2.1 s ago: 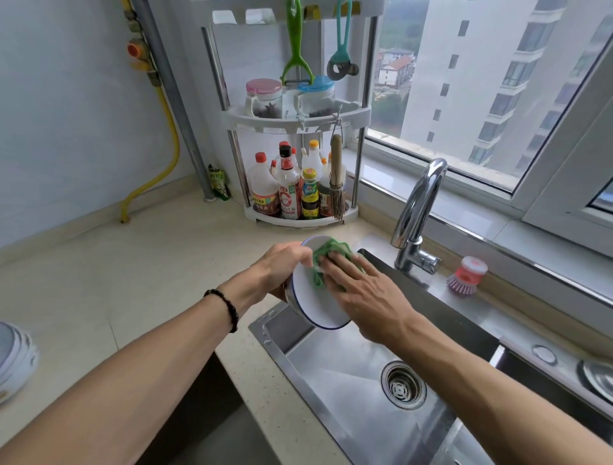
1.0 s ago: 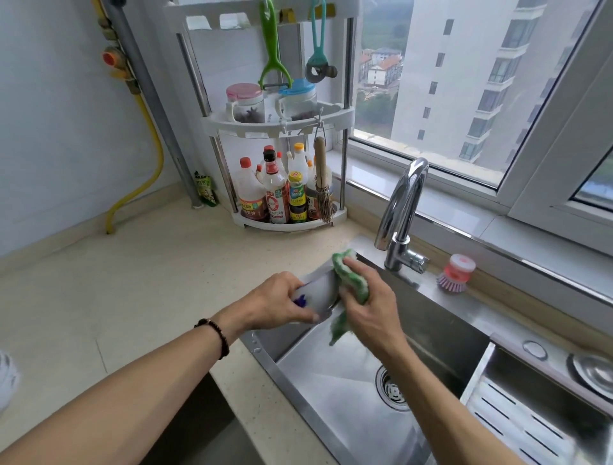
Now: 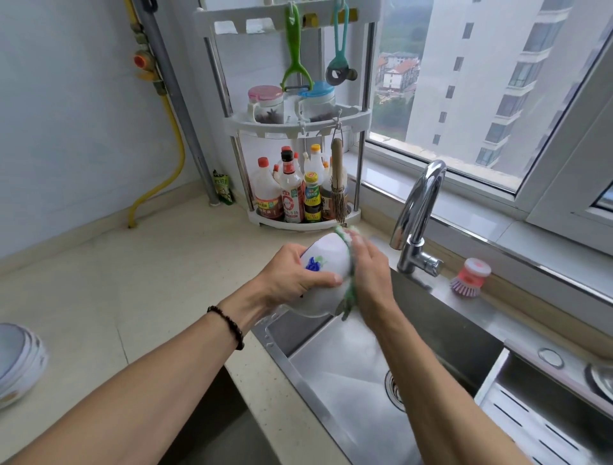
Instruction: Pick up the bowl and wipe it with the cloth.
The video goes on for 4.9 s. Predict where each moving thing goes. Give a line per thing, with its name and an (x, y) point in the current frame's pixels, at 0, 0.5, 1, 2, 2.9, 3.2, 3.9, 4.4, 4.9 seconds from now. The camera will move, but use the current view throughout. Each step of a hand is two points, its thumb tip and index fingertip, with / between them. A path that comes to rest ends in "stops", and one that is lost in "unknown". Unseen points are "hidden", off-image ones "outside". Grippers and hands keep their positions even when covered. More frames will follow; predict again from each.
white bowl with blue rim and blue flowers: (321, 276) (316, 282) (311, 283) (309, 294) (305, 263) (315, 265) (314, 266) (306, 266) (303, 289)
green and white cloth: (348, 278) (365, 292) (329, 287) (357, 295) (319, 277) (361, 291) (341, 278) (326, 277) (344, 284)
left hand: (338, 280)/(332, 278) (318, 291)/(325, 275) (331, 292)/(327, 278) (321, 300)/(322, 284) (327, 276)/(318, 268) (325, 279)/(324, 260) (330, 279)/(328, 258) (321, 280)/(322, 264) (323, 297)/(321, 279)
right hand: (348, 232)/(332, 231) (343, 231)/(334, 255) (334, 241)/(318, 241) (333, 233)/(334, 259) (321, 230)/(308, 218) (341, 233)/(323, 246) (341, 225)/(318, 234) (328, 233)/(312, 228) (325, 233)/(324, 250)

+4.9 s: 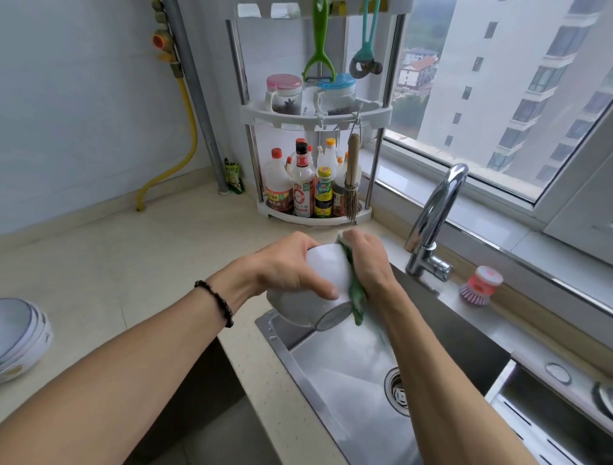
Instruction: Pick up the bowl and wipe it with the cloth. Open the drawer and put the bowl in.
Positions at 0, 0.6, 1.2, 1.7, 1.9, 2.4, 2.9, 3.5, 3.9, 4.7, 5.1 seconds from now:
white bowl with blue rim and blue flowers: (314, 287) (322, 265) (303, 250) (295, 237) (301, 254) (181, 301) outside outside outside outside outside
green and white cloth: (355, 285) (342, 276) (335, 273) (310, 268) (327, 281) (231, 310) outside outside outside outside outside
left hand: (335, 297)/(333, 278) (339, 282)/(337, 259) (314, 234)/(302, 227) (318, 225)/(296, 221) (326, 245)/(309, 237) (219, 306)/(205, 288) outside outside outside outside outside
right hand: (339, 230)/(337, 248) (350, 229)/(327, 227) (347, 235)/(328, 239) (331, 227)/(309, 227) (337, 215)/(323, 211) (221, 248)/(205, 244) outside outside outside outside outside

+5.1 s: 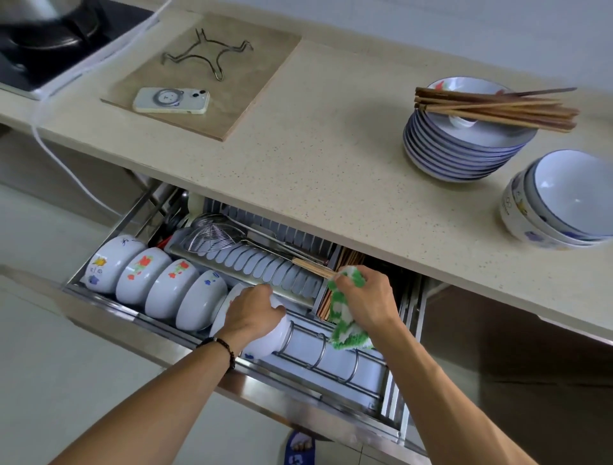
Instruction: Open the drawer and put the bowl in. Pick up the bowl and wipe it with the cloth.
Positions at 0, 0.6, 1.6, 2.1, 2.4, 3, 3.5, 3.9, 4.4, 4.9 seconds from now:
green and white cloth: (346, 311) (592, 265) outside outside outside hidden outside outside outside outside
white bowl with blue rim and blue flowers: (575, 195) (575, 195) (587, 195) outside outside outside outside outside outside hidden
left hand: (283, 304)/(271, 296) (527, 218)/(507, 176) (598, 241)/(590, 140) outside outside unknown
right hand: (338, 273)/(339, 279) (608, 204)/(602, 224) outside outside outside unknown

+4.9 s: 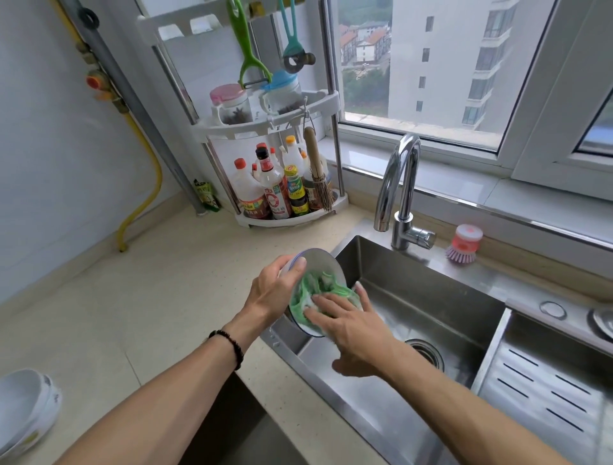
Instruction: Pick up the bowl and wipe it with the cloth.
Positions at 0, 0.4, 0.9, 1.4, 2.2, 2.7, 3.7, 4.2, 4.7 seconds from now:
green and white cloth: (319, 295) (321, 286) (314, 291) (317, 276) (309, 278) (316, 266) (301, 256) (309, 262) (304, 257)
white bowl with blue rim and blue flowers: (315, 290) (319, 283) (319, 276) (315, 277) (319, 260) (315, 267) (307, 232) (304, 248) (299, 252)
left hand: (304, 255)/(310, 263) (311, 245)/(315, 253) (314, 234)/(319, 249) (318, 235)/(320, 248) (306, 239)/(312, 237) (303, 247)/(315, 240) (295, 221)/(295, 213) (292, 235)/(296, 220) (289, 238)/(294, 236)
right hand: (327, 362)/(302, 306) (319, 337)/(300, 283) (324, 330)/(286, 282) (338, 333)/(306, 289) (326, 313)/(282, 268) (331, 304)/(294, 267) (296, 285)/(293, 272) (301, 302)/(287, 272) (320, 288)/(306, 283)

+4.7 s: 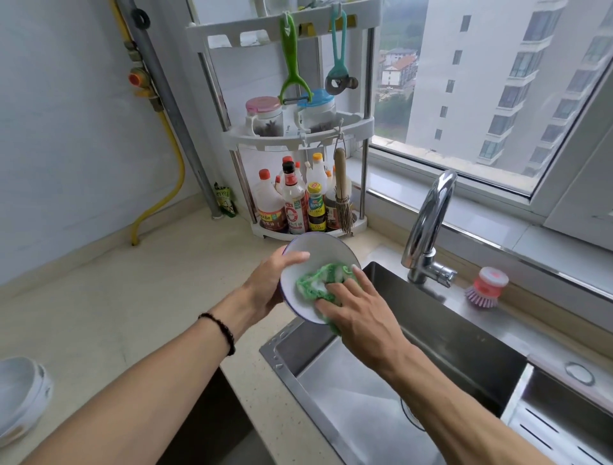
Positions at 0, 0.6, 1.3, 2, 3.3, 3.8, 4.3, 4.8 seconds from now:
green and white cloth: (324, 283) (312, 294) (301, 308) (323, 280) (322, 293) (312, 300) (322, 294) (326, 303)
white bowl with blue rim and blue flowers: (320, 277) (321, 287) (312, 293) (325, 284) (317, 298) (316, 297) (324, 293) (336, 288)
left hand: (313, 262)/(316, 258) (307, 266)/(313, 270) (301, 271)/(301, 280) (310, 256)/(322, 251) (306, 265)/(314, 267) (302, 261)/(307, 273) (313, 256)/(319, 267) (312, 318)/(314, 305)
right hand: (336, 318)/(322, 310) (292, 355)/(289, 300) (295, 370)/(280, 318) (311, 351)/(310, 283) (331, 350)/(314, 310) (308, 367)/(306, 314) (342, 338)/(319, 318) (351, 330)/(336, 322)

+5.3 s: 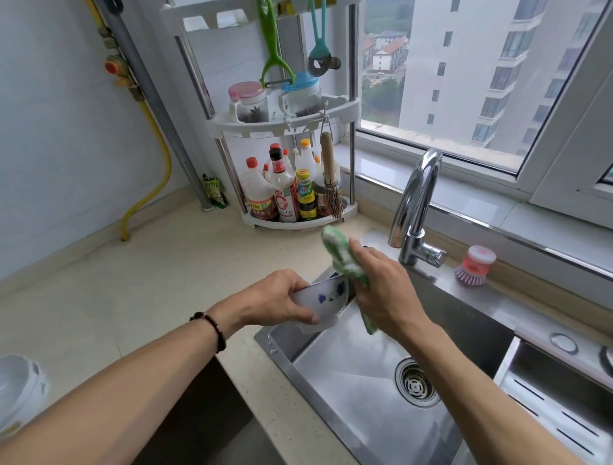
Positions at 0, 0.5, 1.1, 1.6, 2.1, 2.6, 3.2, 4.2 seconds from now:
green and white cloth: (347, 268) (330, 268) (337, 281) (318, 262) (337, 280) (317, 241) (315, 242) (332, 255)
white bowl with blue rim and blue flowers: (320, 301) (310, 290) (307, 270) (292, 261) (293, 271) (296, 249) (290, 250) (303, 250)
left hand: (319, 320)/(312, 314) (336, 292)/(330, 287) (323, 269)/(322, 265) (315, 262)/(312, 261) (306, 279)/(305, 267) (315, 257)/(314, 250) (314, 256)/(312, 247) (326, 263)/(326, 245)
right hand: (356, 271)/(351, 229) (328, 244)/(327, 224) (332, 224)/(310, 225) (315, 224)/(302, 217) (315, 219)/(312, 238) (311, 222)/(305, 200) (306, 213)/(298, 196) (327, 208)/(311, 198)

